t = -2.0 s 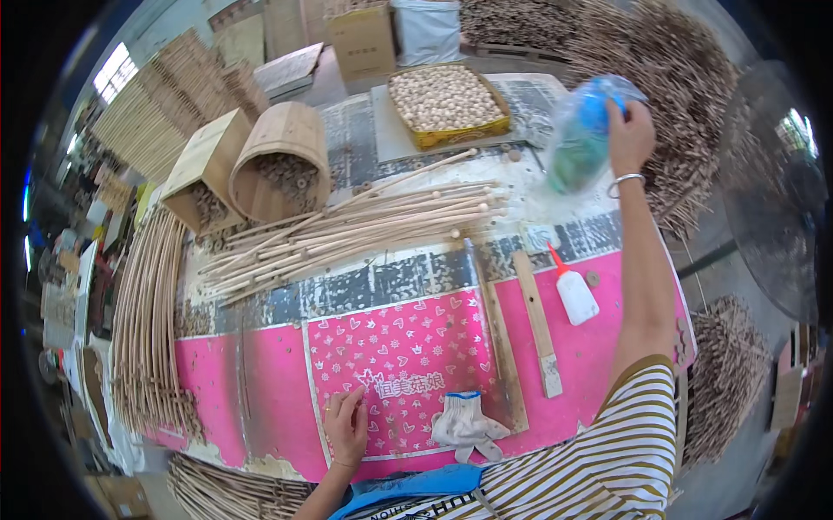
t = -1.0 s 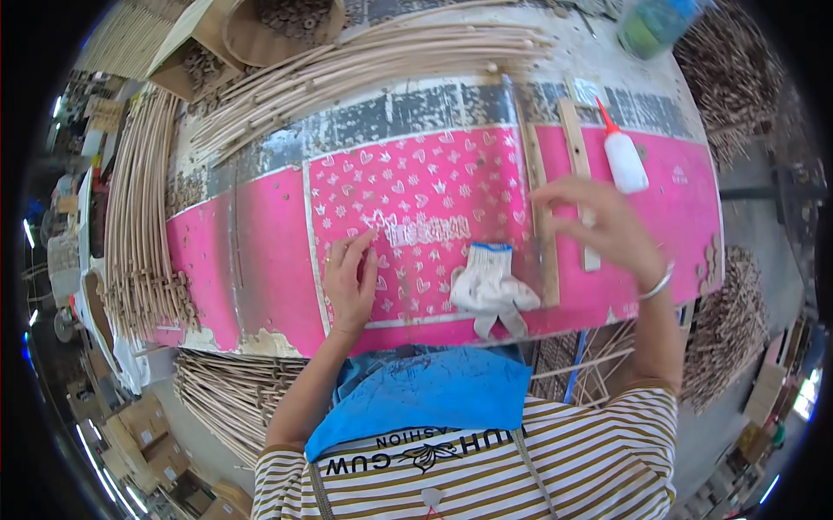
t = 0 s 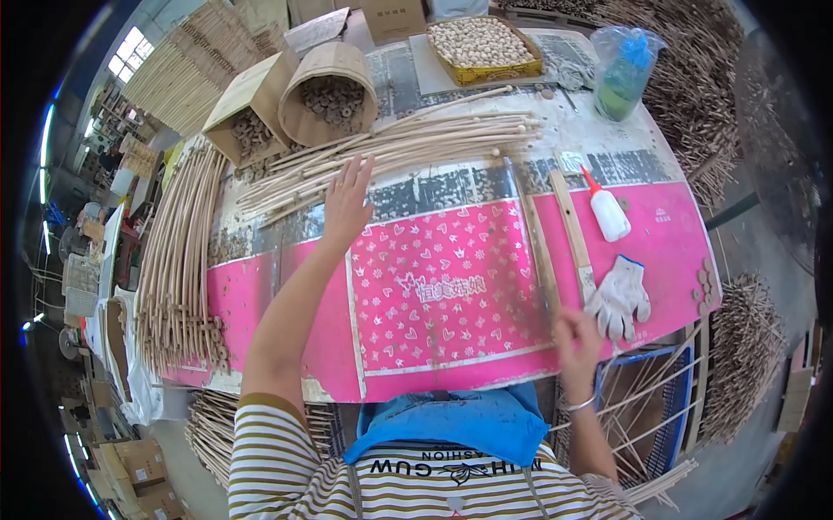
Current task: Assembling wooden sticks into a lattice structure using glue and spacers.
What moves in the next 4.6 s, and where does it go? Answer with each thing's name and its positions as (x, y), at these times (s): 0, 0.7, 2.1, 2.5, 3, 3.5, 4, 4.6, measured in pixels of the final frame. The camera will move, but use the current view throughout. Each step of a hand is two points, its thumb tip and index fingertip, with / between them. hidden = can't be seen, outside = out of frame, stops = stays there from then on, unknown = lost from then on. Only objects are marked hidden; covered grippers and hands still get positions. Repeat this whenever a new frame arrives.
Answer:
bundle of ball-tipped wooden sticks: (391, 153) (398, 172) (439, 307) (434, 307) (435, 300) (437, 295) stops
left hand: (369, 205)/(371, 156) (345, 205)/(358, 169) (356, 312)/(368, 275) (358, 304)/(367, 281) (368, 275)/(373, 252) (366, 274)/(376, 252) (378, 272)/(389, 254) (405, 276)/(413, 250)
right hand: (560, 324)/(562, 314) (493, 346)/(495, 334) (503, 331)/(504, 306) (499, 327)/(502, 302) (526, 260)/(522, 239) (525, 243)/(521, 233) (548, 260)/(552, 252) (560, 268)/(560, 260)

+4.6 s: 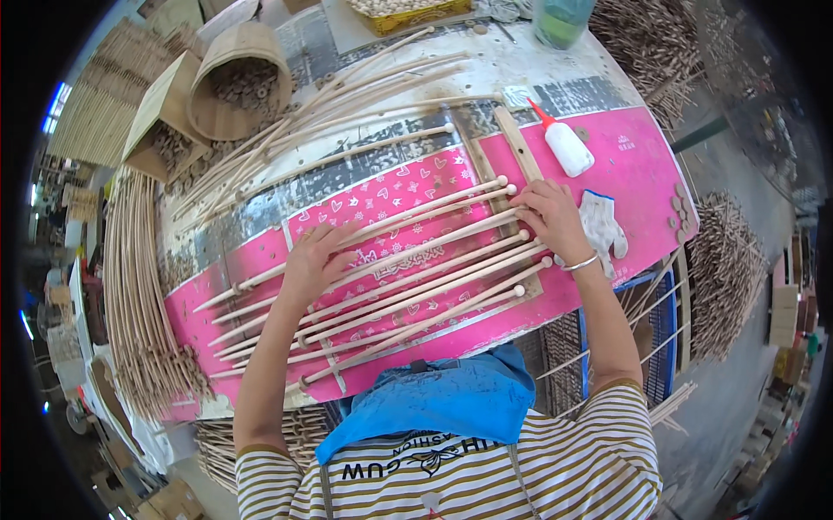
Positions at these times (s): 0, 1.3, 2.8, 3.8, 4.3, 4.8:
bundle of ball-tipped wooden sticks: (394, 277) (269, 348) (394, 281) (392, 256) (391, 250) (395, 244)
ball-tipped wooden stick: (328, 160) (328, 160) (328, 160) (345, 164) (355, 192) (368, 194)
left hand: (351, 258)/(354, 227) (495, 393)/(525, 349) (294, 279)/(306, 257) (293, 186)/(309, 169) (348, 201)/(372, 185) (361, 197)/(379, 179)
right hand: (519, 214)/(517, 206) (516, 185)/(514, 168) (525, 210)/(523, 203) (522, 204)/(514, 184) (523, 203)/(518, 186) (509, 181)/(510, 175)

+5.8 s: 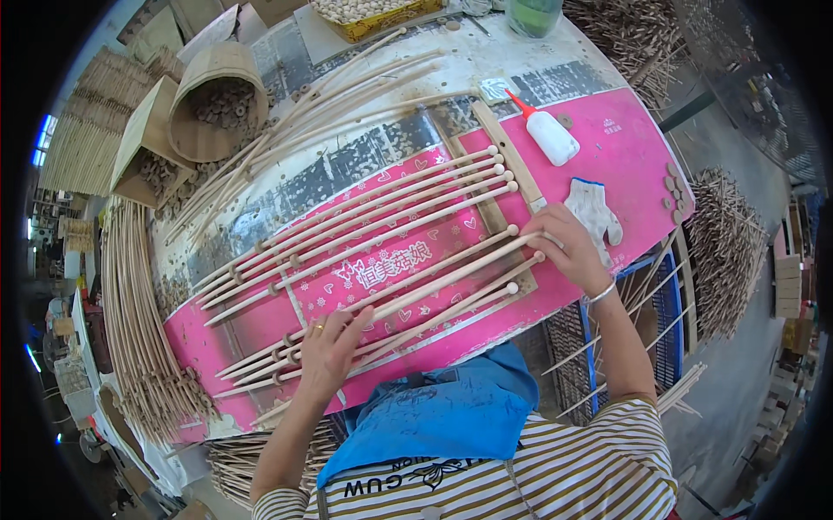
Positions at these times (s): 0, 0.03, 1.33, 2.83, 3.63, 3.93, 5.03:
small bunch of ball-tipped wooden sticks: hidden hidden hidden (301, 137) (301, 137) (301, 137) (320, 160)
left hand: (357, 338)/(366, 308) (349, 335)/(362, 307) (342, 310)/(327, 272) (324, 321)/(340, 297) (328, 337)/(349, 301) (294, 282)/(301, 246) (229, 197)/(240, 168)
right hand: (526, 244)/(523, 230) (523, 240)/(520, 227) (520, 220)/(524, 213) (514, 251)/(510, 246) (529, 241)/(528, 234) (522, 219)/(519, 205) (395, 135)/(386, 128)

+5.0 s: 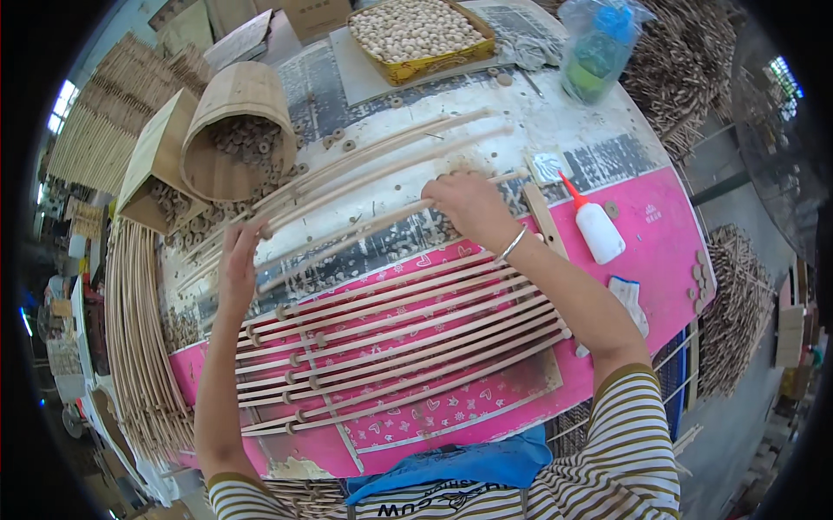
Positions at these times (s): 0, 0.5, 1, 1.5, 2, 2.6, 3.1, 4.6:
small bunch of ball-tipped wooden sticks: (358, 230) (371, 254) (378, 254) (372, 255) (353, 267) (372, 257) (379, 259) (382, 244)
left hand: (251, 247)/(264, 219) (282, 273)/(299, 253) (288, 268)/(307, 243) (302, 293)/(317, 268) (296, 311)/(309, 290) (296, 279)/(304, 251) (298, 279)/(306, 260) (316, 186)/(328, 159)
right hand: (440, 206)/(431, 197) (454, 244)/(443, 237) (456, 250)/(442, 242) (476, 243)/(467, 239) (479, 245)/(474, 239) (500, 214)/(501, 212) (517, 202)/(510, 197) (515, 205)/(503, 197)

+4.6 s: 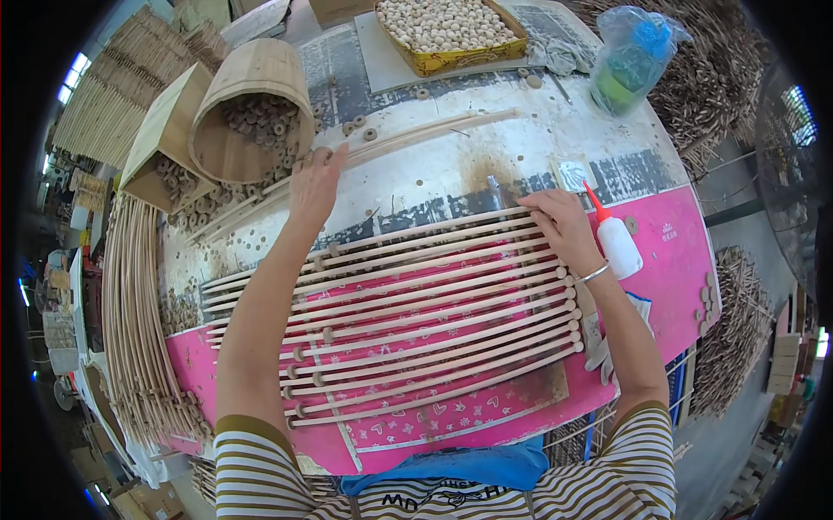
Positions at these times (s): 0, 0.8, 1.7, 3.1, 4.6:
white glue bottle with red nozzle: (618, 246) (618, 246) (618, 246) (618, 246) (575, 214)
pair of ball-tipped wooden sticks: (354, 156) (377, 211) (397, 212) (385, 210) (379, 227)
ball-tipped wooden stick: hidden (353, 216) (422, 413) (423, 396) (423, 396)
left hand: (332, 173)/(347, 146) (323, 232)/(344, 201) (410, 422)/(447, 400) (354, 236)/(343, 202) unknown
right hand: (538, 211)/(527, 202) (549, 188)/(539, 178) (532, 188)/(526, 187) (612, 223)/(625, 198) (576, 222)/(591, 194)

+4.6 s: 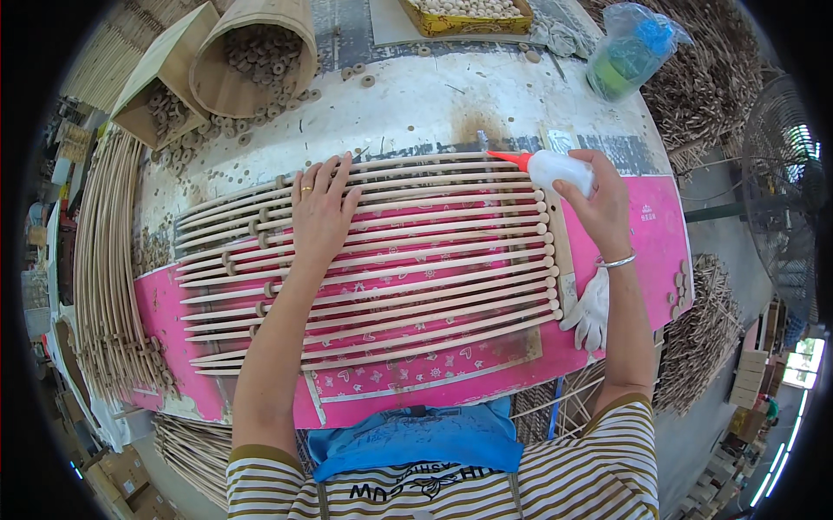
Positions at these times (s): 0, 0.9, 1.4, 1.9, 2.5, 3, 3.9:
white glue bottle with red nozzle: (558, 173) (557, 176) (557, 186) (562, 194) (564, 205) (560, 218) (568, 236)
right hand: (558, 183)/(574, 158) (557, 184)/(573, 162) (557, 195)/(573, 172) (560, 205)/(577, 183) (561, 214)/(579, 193) (558, 225)/(577, 204) (565, 245)/(585, 224)

